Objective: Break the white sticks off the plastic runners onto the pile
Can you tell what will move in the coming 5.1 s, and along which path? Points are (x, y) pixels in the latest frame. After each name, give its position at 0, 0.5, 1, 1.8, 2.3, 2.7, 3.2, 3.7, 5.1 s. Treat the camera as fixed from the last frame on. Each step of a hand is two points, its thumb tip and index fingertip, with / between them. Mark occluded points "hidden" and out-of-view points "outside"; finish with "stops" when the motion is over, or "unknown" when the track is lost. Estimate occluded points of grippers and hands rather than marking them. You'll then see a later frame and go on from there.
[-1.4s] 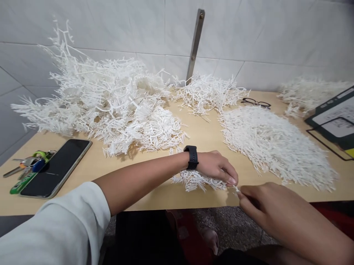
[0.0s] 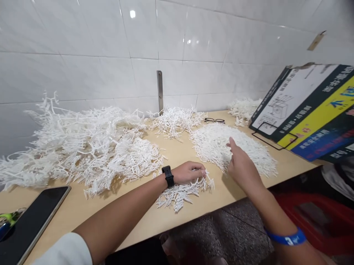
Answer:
white plastic runner with sticks: (184, 191) (181, 196) (184, 192) (182, 193) (182, 191) (182, 193) (183, 195) (182, 182) (183, 188)
left hand: (209, 173)/(205, 179) (213, 187)/(205, 188) (211, 172)/(204, 175) (207, 169)/(202, 173) (209, 170)/(202, 171) (211, 173)/(204, 174) (210, 169)/(214, 175) (194, 149)/(195, 161) (207, 177)/(210, 159)
right hand: (228, 158)/(224, 147) (208, 193)/(216, 209) (222, 204)/(216, 215) (201, 177)/(208, 188) (199, 175)/(202, 182) (204, 176)/(203, 184) (204, 175)/(203, 186) (208, 184)/(211, 198) (203, 165)/(200, 169)

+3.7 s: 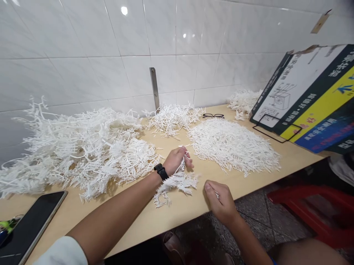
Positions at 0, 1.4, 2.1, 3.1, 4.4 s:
left hand: (189, 147)/(191, 159) (204, 176)/(207, 157) (202, 164)/(197, 169) (204, 167)/(206, 164) (194, 153)/(198, 159)
right hand: (204, 183)/(209, 198) (199, 164)/(197, 168) (197, 165)/(198, 173) (199, 163)/(199, 174) (208, 165)/(204, 170)

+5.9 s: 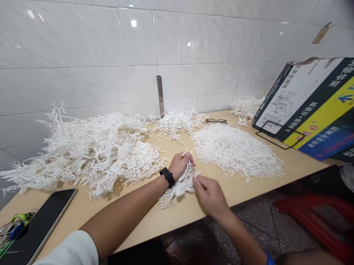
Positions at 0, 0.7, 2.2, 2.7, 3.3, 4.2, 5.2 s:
left hand: (195, 154)/(196, 164) (200, 159)/(206, 161) (196, 155)/(198, 164) (201, 161)/(203, 166) (204, 167)/(204, 169) (198, 156)/(203, 159) (195, 152)/(199, 159)
right hand: (193, 179)/(201, 194) (194, 168)/(197, 174) (218, 161)/(215, 153) (210, 165)/(205, 169) (202, 172)/(207, 183) (216, 170)/(212, 166) (210, 169)/(205, 167)

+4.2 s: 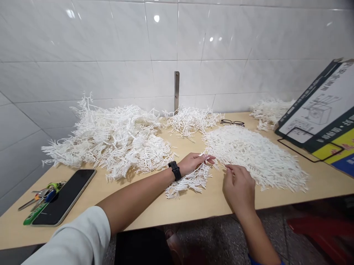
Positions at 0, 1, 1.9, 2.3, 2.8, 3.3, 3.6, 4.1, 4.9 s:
white plastic runner with sticks: (191, 180) (191, 178) (192, 180) (194, 186) stops
left hand: (210, 155)/(215, 160) (207, 151)/(210, 159) (212, 158)/(218, 159) (216, 162)/(222, 165) (213, 157)/(208, 168) (221, 178)/(215, 179) (215, 173)/(209, 177) (215, 173)/(210, 177) (213, 161)/(209, 173)
right hand: (228, 172)/(224, 168) (221, 171)/(216, 168) (213, 174)/(210, 169) (209, 177)/(207, 181) (212, 176)/(215, 182) (217, 173)/(220, 187) (218, 172)/(219, 186) (210, 176)/(213, 185) (212, 172)/(218, 186)

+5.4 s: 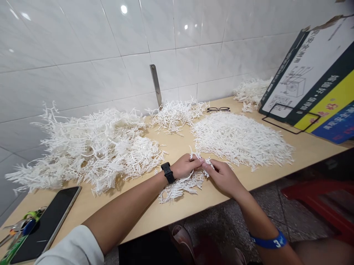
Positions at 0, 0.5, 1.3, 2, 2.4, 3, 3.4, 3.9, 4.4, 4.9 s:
small bunch of white sticks: hidden hidden hidden hidden hidden (212, 183) (216, 182) (224, 151) hidden hidden
left hand: (206, 160)/(195, 170) (206, 160)/(191, 167) (207, 161)/(192, 170) (199, 153)/(195, 164) (198, 156)/(197, 167) (191, 149)/(192, 162) (192, 149)/(192, 161) (191, 148)/(193, 160) (203, 158)/(195, 170) (202, 156)/(191, 167)
right hand: (202, 165)/(211, 174) (199, 175)/(200, 159) (203, 167)/(208, 174) (203, 165)/(210, 178) (204, 172)/(206, 185) (213, 185)/(215, 201) (216, 185)/(215, 197) (224, 141)/(221, 144) (198, 167)/(199, 172) (200, 169)/(207, 178)

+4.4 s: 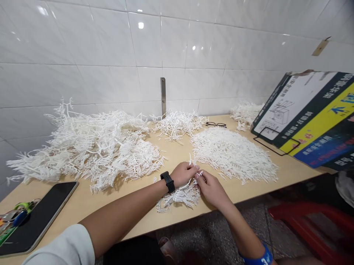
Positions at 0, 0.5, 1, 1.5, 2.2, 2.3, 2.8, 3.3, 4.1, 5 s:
white plastic runner with sticks: (183, 192) (183, 192) (182, 192) (181, 191) (183, 191) (183, 189) (183, 189) (183, 186) (186, 181) (208, 192)
left hand: (200, 167)/(192, 178) (200, 165)/(189, 174) (200, 161)/(188, 172) (201, 165)/(189, 174) (194, 157)/(186, 168) (195, 159)/(187, 170) (196, 159)/(189, 171) (195, 158)/(194, 165) (190, 148)/(190, 153) (209, 172)/(210, 160)
right hand: (195, 174)/(195, 180) (198, 177)/(203, 186) (198, 179)/(200, 187) (196, 178)/(203, 187) (207, 186)/(209, 198) (219, 170)/(215, 174) (200, 180)/(202, 189) (220, 170)/(212, 155) (211, 176)/(209, 175) (225, 173)/(220, 177)

